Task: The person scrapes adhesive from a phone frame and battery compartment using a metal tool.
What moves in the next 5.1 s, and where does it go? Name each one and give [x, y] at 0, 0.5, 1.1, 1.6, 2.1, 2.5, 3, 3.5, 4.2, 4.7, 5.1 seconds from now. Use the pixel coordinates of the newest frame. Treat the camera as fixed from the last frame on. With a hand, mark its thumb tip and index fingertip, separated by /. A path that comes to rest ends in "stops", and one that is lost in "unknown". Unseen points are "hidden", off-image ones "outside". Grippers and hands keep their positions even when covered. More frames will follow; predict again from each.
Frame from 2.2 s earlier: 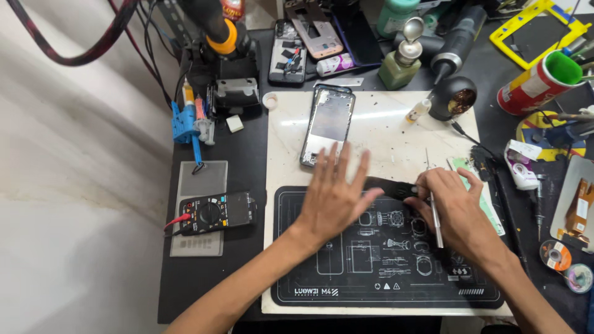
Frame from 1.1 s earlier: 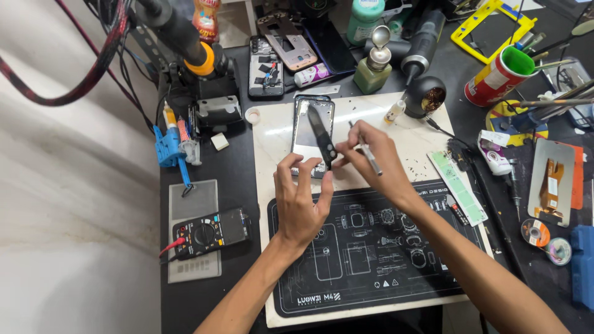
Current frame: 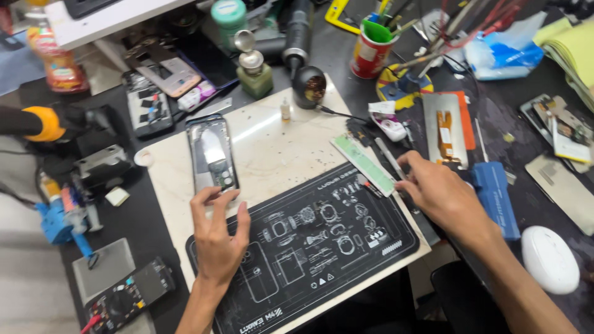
opened phone frame: [213, 156] [217, 159] [215, 147] [373, 152] [563, 186] [556, 165] [533, 164] [525, 146] stops
thin black phone inner cover: [214, 157] [214, 157] [214, 148] [371, 150] [560, 184] [554, 160] [532, 161] [526, 147] stops
silver precision knife: [390, 158] [392, 175] stops
orange-labelled solder spool: [441, 186] [441, 186] [441, 186] [441, 186] [441, 186] [441, 186] [441, 186] [441, 186] [455, 191] [466, 196] [426, 186]
purple and white solder wick spool: [464, 197] [464, 197] [464, 197] [464, 197] [464, 197] [464, 197] [464, 197] [464, 197] [475, 201] [476, 185] [433, 177]
left hand: [243, 207]/[235, 193] [236, 200]/[210, 186] [234, 164]/[192, 129] [379, 183]/[376, 117] [527, 186]/outside [521, 161]/outside [503, 155]/[586, 134] [490, 151]/[536, 127] [458, 207]/[475, 184] [466, 213]/[484, 199] [415, 222]/[421, 216]
right hand: [397, 185]/[402, 163] [394, 187]/[405, 170] [401, 202]/[407, 181] outside outside outside outside [535, 205]/[563, 175] [490, 215]/[492, 178] [493, 187]/[484, 190] [440, 185]/[445, 167]

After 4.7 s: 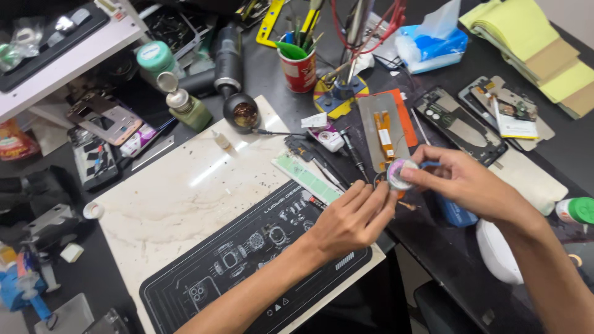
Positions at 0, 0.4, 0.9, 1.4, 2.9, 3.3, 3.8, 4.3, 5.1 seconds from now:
orange-labelled solder spool: [394, 186] [354, 183] [322, 141] [296, 107] stops
purple and white solder wick spool: [402, 173] [361, 173] [290, 103] [299, 118] stops
small black cleaning brush: hidden hidden hidden hidden [295, 179] [317, 259] [297, 205] [276, 203] [245, 243]
left hand: [380, 206]/[390, 190] [338, 222]/[341, 216] [342, 241]/[328, 238] [330, 226]/[319, 225] [223, 174]/[244, 174] [213, 167]/[238, 172] [213, 236]/[231, 242] [192, 253]/[209, 261] [177, 253]/[204, 259]
right hand: [404, 175]/[402, 178] [354, 183]/[359, 164] [276, 115]/[284, 89] [278, 82]/[288, 55] [312, 196]/[303, 165] [357, 270]/[317, 254] [332, 212]/[292, 202] [314, 205]/[279, 200] [270, 246]/[245, 241]

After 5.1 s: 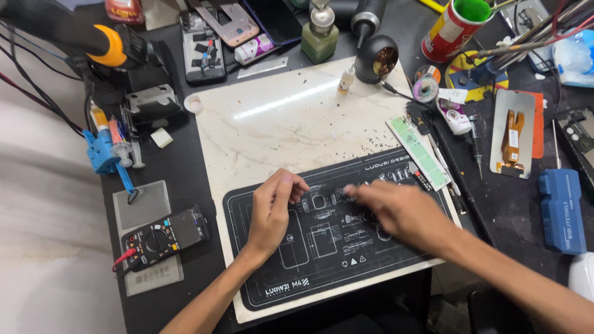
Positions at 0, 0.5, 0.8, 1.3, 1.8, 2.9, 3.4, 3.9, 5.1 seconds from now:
small black cleaning brush: [343, 194] [341, 200] [304, 238] [315, 185] [334, 173] [388, 200] [401, 191] [384, 207] [393, 182]
left hand: [288, 176]/[304, 194] [279, 164]/[298, 181] [221, 147]/[253, 160] [195, 159]/[236, 162] [214, 166]/[250, 170] [223, 162]/[252, 169] stops
right hand: [368, 207]/[346, 192] [374, 212]/[346, 197] [331, 253]/[305, 231] [335, 210]/[316, 188] [358, 194]/[338, 180] [431, 216]/[392, 196] [444, 205]/[400, 185] [428, 217]/[389, 199] [438, 194]/[402, 174]

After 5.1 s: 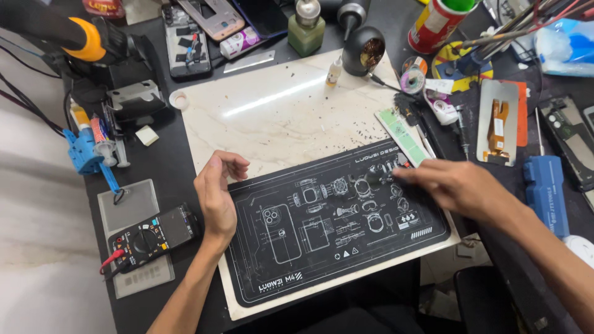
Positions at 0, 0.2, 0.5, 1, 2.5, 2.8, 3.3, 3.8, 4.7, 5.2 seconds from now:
small black cleaning brush: [384, 177] [396, 155] [370, 172] [379, 182] [377, 163] [335, 252] [344, 252] [300, 273] [325, 174] [376, 168]
right hand: [428, 187]/[392, 169] [428, 171]/[396, 150] [409, 193]/[371, 171] [409, 191]/[381, 175] [411, 181]/[387, 162] [379, 260]/[341, 249] [394, 254]/[357, 241] [348, 281]/[311, 262] [361, 193]/[338, 174] [408, 186]/[385, 168]

